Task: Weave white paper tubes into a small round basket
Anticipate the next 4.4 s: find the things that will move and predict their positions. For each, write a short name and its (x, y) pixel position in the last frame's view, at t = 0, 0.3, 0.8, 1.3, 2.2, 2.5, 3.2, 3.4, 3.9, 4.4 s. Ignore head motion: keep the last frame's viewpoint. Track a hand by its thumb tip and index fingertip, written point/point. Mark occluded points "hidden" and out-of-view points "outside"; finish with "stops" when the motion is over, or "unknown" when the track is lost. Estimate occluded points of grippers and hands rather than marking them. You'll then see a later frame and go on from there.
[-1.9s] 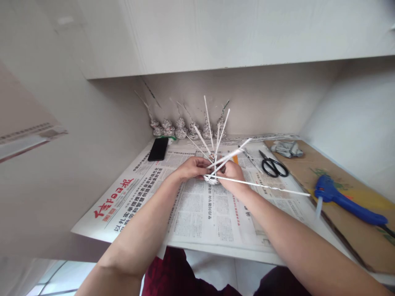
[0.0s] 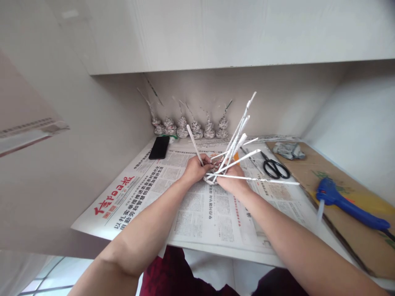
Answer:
right hand: (213, 170)/(215, 167) (215, 169)/(215, 167) (217, 170)/(218, 169) (218, 168)/(220, 170) (240, 149)/(235, 147) (228, 154)/(228, 155) (217, 162)/(216, 159) (218, 164)/(217, 160) (223, 157)/(227, 155) (224, 156)/(230, 155)

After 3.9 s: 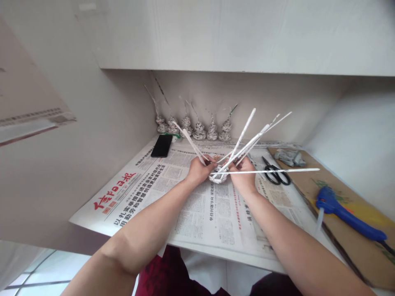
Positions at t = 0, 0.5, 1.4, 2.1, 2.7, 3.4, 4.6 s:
right hand: (226, 160)/(230, 157) (228, 158)/(233, 158) (225, 162)/(227, 162) (221, 167)/(219, 167) (222, 168)/(219, 166) (222, 172)/(221, 172) (224, 169)/(224, 171)

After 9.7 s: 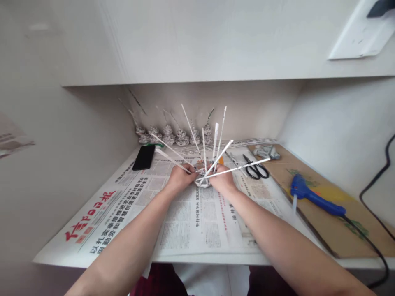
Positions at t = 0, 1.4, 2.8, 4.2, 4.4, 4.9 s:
left hand: (198, 174)/(194, 175) (199, 178)/(201, 169) (200, 168)/(198, 166) (201, 172)/(199, 170) stops
right hand: (206, 171)/(206, 169) (204, 173)/(205, 172) (201, 170)/(206, 161) (198, 173)/(203, 171) (200, 167)/(206, 176) (201, 175)/(208, 176)

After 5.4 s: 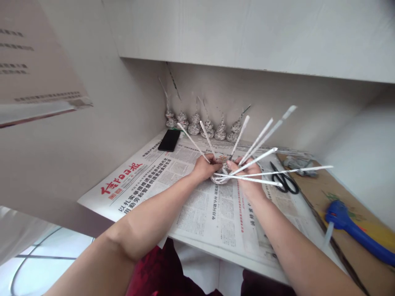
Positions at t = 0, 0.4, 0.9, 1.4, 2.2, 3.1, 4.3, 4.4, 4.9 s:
left hand: (222, 165)/(219, 164) (223, 166)/(222, 164) (224, 168)/(225, 165) (230, 169)/(225, 167) (223, 165)/(223, 164) (227, 165)/(225, 166) (224, 163)/(222, 164) (225, 164)/(223, 164) (225, 167)/(225, 165)
right hand: (228, 162)/(235, 163) (227, 167)/(227, 168) (228, 166)/(228, 169) (232, 164)/(234, 163) (231, 167)/(232, 163) (229, 168)/(232, 165) (230, 164)/(233, 162) (229, 165)/(232, 161) (227, 165)/(229, 164)

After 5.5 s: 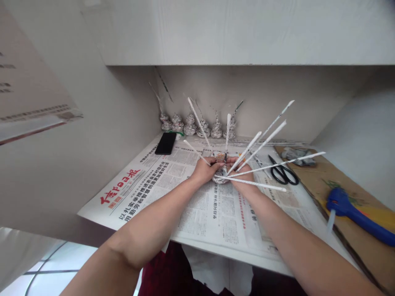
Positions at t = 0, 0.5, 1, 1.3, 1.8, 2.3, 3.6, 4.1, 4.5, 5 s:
woven paper-tube basket with long spokes: (222, 174) (220, 175) (219, 175) (219, 176) (220, 176) (223, 173) (218, 171) (217, 169) (214, 162) (215, 164)
left hand: (224, 164)/(225, 164) (224, 167)/(225, 165) (222, 168)/(226, 166) (221, 168)/(225, 168) (221, 168)/(222, 169) (219, 170)/(223, 162) (223, 163)/(223, 162) (221, 158)/(221, 158) (218, 154)/(216, 152) (219, 158)/(218, 154)
right hand: (225, 166)/(226, 162) (224, 168)/(224, 163) (225, 172)/(221, 162) (227, 168)/(224, 161) (226, 170)/(224, 165) (229, 168)/(227, 164) (226, 166)/(224, 159) (224, 165)/(223, 159) (238, 156)/(238, 152) (230, 161)/(231, 160)

